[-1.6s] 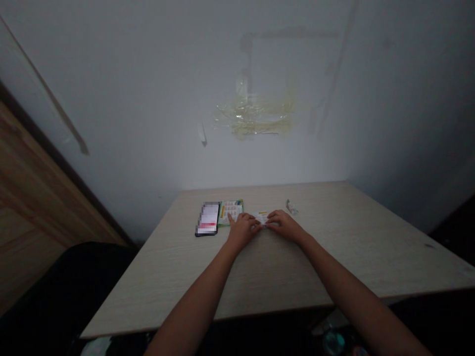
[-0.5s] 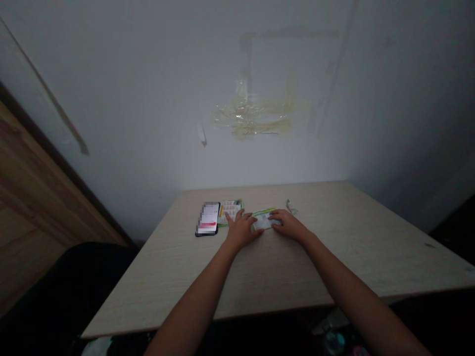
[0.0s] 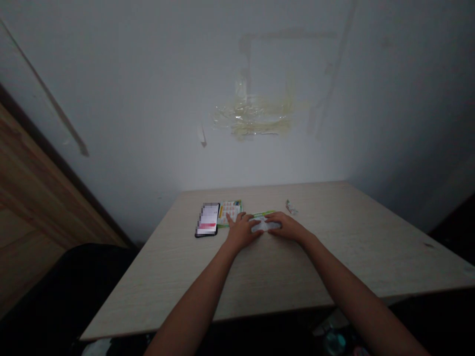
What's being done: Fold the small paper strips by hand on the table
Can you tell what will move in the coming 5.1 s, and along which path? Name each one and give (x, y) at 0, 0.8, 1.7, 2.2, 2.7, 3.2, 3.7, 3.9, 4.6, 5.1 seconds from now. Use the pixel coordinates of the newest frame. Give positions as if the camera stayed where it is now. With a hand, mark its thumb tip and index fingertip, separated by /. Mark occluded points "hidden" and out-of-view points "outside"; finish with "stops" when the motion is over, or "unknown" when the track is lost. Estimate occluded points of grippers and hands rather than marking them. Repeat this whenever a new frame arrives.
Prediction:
left hand: (262, 232)/(262, 223) (262, 230)/(261, 226) (260, 223)/(257, 222) (257, 221)/(256, 214) (257, 219)/(258, 213) (259, 220)/(258, 221) (258, 219)/(259, 219) (258, 219)/(260, 219) (260, 223)/(263, 220) (265, 228)/(268, 226)
right hand: (270, 232)/(265, 222) (269, 228)/(264, 224) (271, 221)/(270, 221) (270, 218)/(271, 214) (269, 216)/(270, 209) (268, 216)/(269, 212) (267, 221)/(265, 220) (267, 221)/(265, 219) (271, 219)/(265, 218) (271, 220)/(266, 216)

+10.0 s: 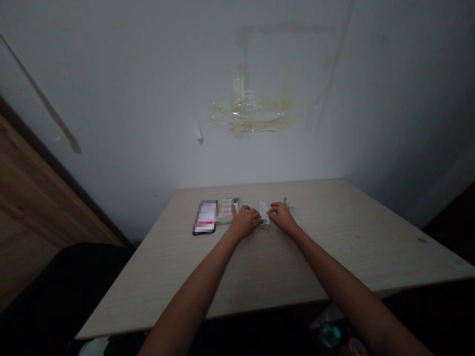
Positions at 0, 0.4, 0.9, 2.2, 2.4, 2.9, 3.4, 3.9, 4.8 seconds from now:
right hand: (269, 213)/(268, 214) (268, 212)/(268, 213) (270, 216)/(267, 214) (271, 230)/(267, 215) (271, 230)/(267, 215) (271, 225)/(268, 218) (271, 220)/(270, 221) (271, 214)/(269, 213) (271, 210)/(268, 205)

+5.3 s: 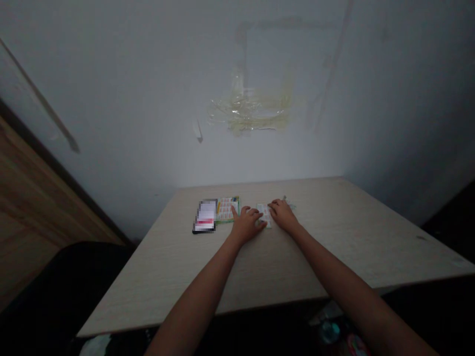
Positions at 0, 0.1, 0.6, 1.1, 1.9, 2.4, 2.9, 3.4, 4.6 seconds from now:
right hand: (270, 210)/(267, 206) (269, 211)/(266, 210) (269, 220)/(269, 220) (268, 213)/(267, 213) (267, 208)/(264, 205) (268, 211)/(265, 207) (267, 215)/(265, 209) (268, 223)/(265, 211) (270, 223)/(267, 218)

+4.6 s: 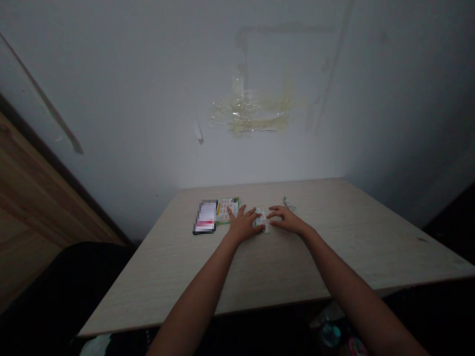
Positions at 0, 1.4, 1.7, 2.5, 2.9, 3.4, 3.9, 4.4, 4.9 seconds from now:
right hand: (270, 224)/(267, 219) (268, 211)/(265, 209) (268, 211)/(264, 207) (267, 214)/(266, 210) (267, 214)/(266, 210) (268, 220)/(266, 212) (270, 229)/(266, 214) (270, 234)/(265, 214) (270, 226)/(267, 218)

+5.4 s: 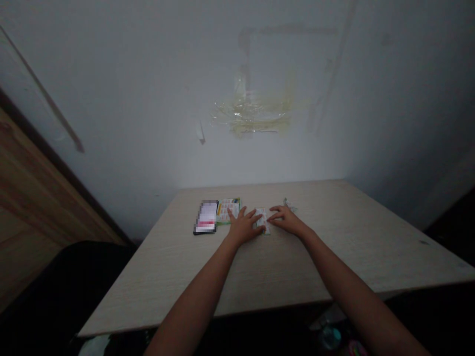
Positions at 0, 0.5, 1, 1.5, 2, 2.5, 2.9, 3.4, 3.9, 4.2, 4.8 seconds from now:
right hand: (271, 221)/(269, 221) (270, 215)/(267, 214) (268, 212)/(265, 210) (268, 212)/(265, 207) (267, 214)/(266, 208) (268, 221)/(266, 211) (269, 228)/(266, 213) (271, 235)/(266, 216) (268, 231)/(263, 221) (268, 225)/(263, 222) (267, 225)/(264, 224)

